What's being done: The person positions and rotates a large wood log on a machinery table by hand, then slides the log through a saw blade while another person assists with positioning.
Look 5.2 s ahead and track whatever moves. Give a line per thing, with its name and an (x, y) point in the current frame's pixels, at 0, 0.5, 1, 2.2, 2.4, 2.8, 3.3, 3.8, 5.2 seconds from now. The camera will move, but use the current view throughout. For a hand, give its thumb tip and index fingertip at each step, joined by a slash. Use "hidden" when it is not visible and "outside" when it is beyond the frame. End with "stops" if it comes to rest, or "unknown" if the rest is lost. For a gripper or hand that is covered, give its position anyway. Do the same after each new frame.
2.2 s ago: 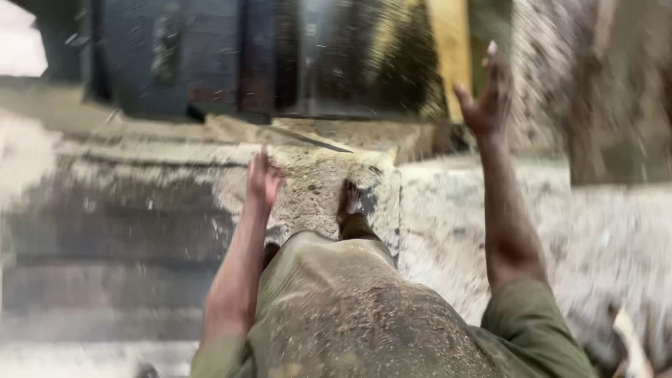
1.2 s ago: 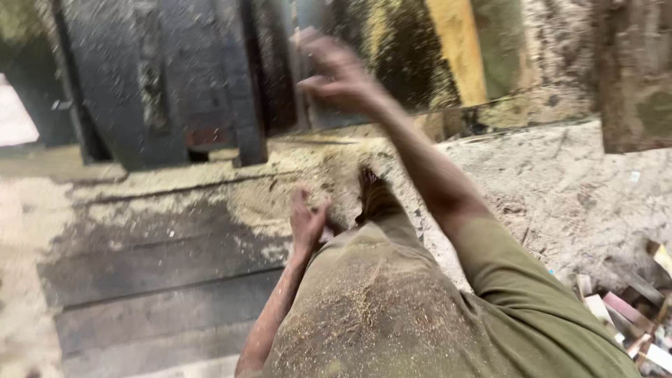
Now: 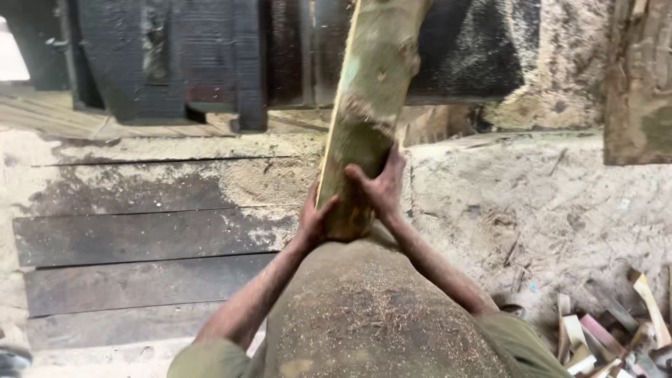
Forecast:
bark-covered log: (370, 94) (296, 124) (286, 62) (292, 51) (290, 27) outside (286, 42) (286, 29) hidden
left hand: (337, 199)/(322, 176) (293, 198)/(285, 184) (291, 145)/(268, 134) (303, 141)/(275, 126) (300, 127)/(278, 109) (292, 70)/(266, 52) (281, 94)/(258, 41) (272, 74)/(255, 42) (267, 57)/(242, 17)
right hand: (349, 172)/(382, 135) (296, 164)/(336, 116) (289, 102)/(338, 55) (321, 149)/(337, 121) (321, 135)/(337, 110) (313, 80)/(325, 55) (313, 93)/(328, 44) (314, 76)/(326, 44) (402, 49)/(422, 26)

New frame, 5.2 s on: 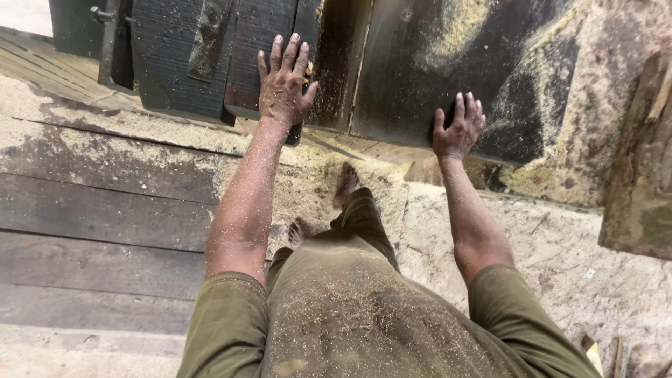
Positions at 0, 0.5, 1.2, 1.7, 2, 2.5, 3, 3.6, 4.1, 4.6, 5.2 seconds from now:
bark-covered log: hidden hidden hidden outside (568, 27) (492, 63) (420, 118) (413, 168) (413, 168) (413, 168) (482, 153)
long dark wooden spacer bar: (307, 26) (307, 26) (307, 26) (307, 26) (307, 26) (307, 26) (307, 26) (303, 107) (318, 136) (319, 107) (367, 103)
left hand: (315, 84)/(304, 43) (315, 83)/(303, 41) (319, 89)/(308, 48) (324, 91)/(314, 50) (324, 85)/(315, 44) (368, 116)/(361, 91) (373, 176)/(369, 173) (290, 120)/(281, 119) (284, 183)/(305, 179) (293, 175)/(325, 176) (319, 229)/(297, 213)
right hand: (439, 109)/(462, 94) (441, 107)/(462, 92) (444, 118)/(470, 100) (456, 116)/(479, 96) (543, 51)/(597, 38) (434, 116)/(471, 89) (376, 182)/(406, 156) outside/(414, 339) (339, 182)/(348, 143) (324, 99)/(345, 73) (390, 172)/(422, 145)

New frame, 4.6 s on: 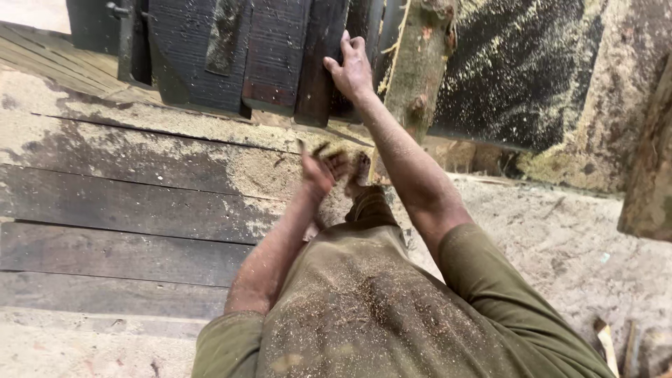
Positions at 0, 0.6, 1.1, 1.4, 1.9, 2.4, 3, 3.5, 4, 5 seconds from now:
bark-covered log: (419, 68) (486, 68) (477, 68) (477, 80) (470, 59) (463, 60) (473, 30) (468, 42) (466, 41) (395, 91)
long dark wooden spacer bar: (320, 61) (367, 36) stops
left hand: (296, 141)/(329, 144) (325, 201)/(303, 187) (309, 239)/(298, 250) (314, 215)/(299, 210) (312, 227)/(295, 222) (310, 228)/(294, 223) (312, 227)/(297, 224) (314, 228)/(297, 223) (313, 225)/(297, 221) (306, 179)/(291, 168)
right hand: (328, 59)/(348, 32) (397, 136)/(431, 106) (396, 126)/(427, 93) (397, 123)/(429, 88) (400, 116)/(430, 84) (406, 118)/(436, 86) (405, 113)/(436, 77) (403, 113)/(434, 79) (405, 110)/(436, 76) (426, 283)/(422, 280)

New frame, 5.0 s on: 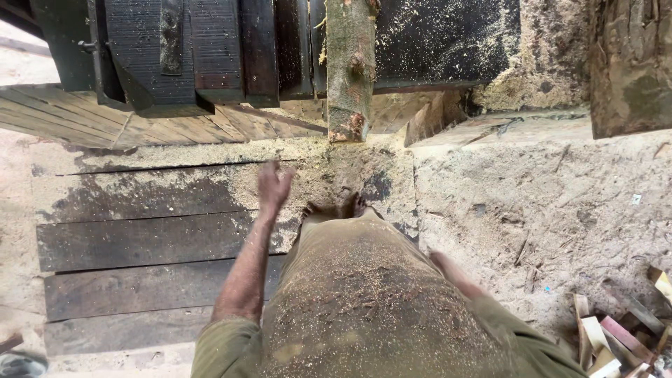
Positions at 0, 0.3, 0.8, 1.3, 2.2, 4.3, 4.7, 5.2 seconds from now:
bark-covered log: (350, 58) (350, 58) (339, 61) (393, 80) (422, 46) (422, 8) outside outside
left hand: (292, 170)/(278, 164) (253, 66)/(216, 46) (257, 75)/(222, 64) (254, 73)/(223, 65) (260, 69)/(228, 58) outside outside outside
right hand: (433, 253)/(431, 253) (414, 247)/(411, 254) (350, 122)/(353, 125) (410, 160)/(410, 162) (399, 102)/(430, 72) (427, 93)/(456, 69) (427, 92)/(456, 65) (425, 84)/(457, 57)

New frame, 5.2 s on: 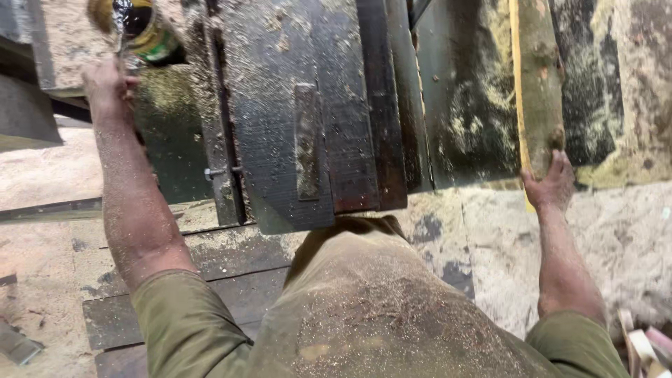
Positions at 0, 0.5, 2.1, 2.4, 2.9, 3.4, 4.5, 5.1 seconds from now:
bark-covered log: (539, 92) (540, 101) (534, 107) (537, 97) (539, 95) (540, 111) (542, 113) (543, 99)
small brush: (123, 29) (101, 39) (369, 32) (372, 29) (378, 34) (393, 62) hidden (120, 54)
left hand: (113, 64)/(120, 64) (93, 78)/(85, 73) (346, 31)/(350, 28) (347, 36)/(351, 30) (349, 38)/(350, 38) (365, 61)/(367, 61) unknown
right hand: (521, 168)/(559, 143) (520, 165)/(558, 142) (506, 171)/(541, 150) (507, 167)/(544, 145) (509, 166)/(547, 142) (512, 169)/(547, 148) (512, 169)/(549, 145) (519, 166)/(553, 144)

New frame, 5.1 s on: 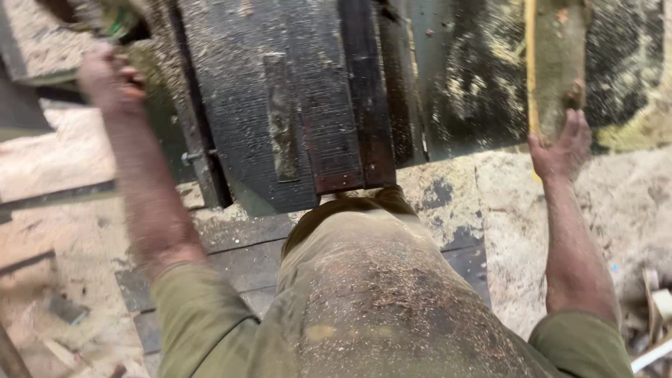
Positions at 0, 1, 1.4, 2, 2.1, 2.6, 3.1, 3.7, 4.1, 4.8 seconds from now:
bark-covered log: (556, 61) (621, 85) (653, 208) (627, 257) (612, 244) (610, 194) (641, 131) (641, 131) hidden hidden
long dark wooden spacer bar: (368, 94) (368, 94) (368, 94) (368, 94) (368, 94) (368, 94) (368, 94) (368, 94) (390, 99) (443, 180)
short flat wooden stick: (280, 118) (280, 118) (280, 118) (280, 118) (280, 118) (280, 118) (301, 96) (275, 76) (294, 117) (294, 117)
left hand: (112, 53)/(115, 45) (465, 208)/(454, 196) (477, 204)/(478, 208) (427, 179)/(421, 185) (413, 169)/(406, 170) (413, 180)/(409, 166) (358, 88)/(343, 78) (312, 124)/(293, 120) (403, 152)/(394, 150) (475, 282)/(442, 279)
right hand: (533, 137)/(572, 111) (529, 143)/(584, 108) (482, 213)/(515, 175) (436, 179)/(445, 138) (427, 157)/(435, 118) (441, 174)/(442, 150) (458, 158)/(470, 120) (540, 257)/(548, 248) (498, 193)/(495, 177) (457, 235)/(468, 174)

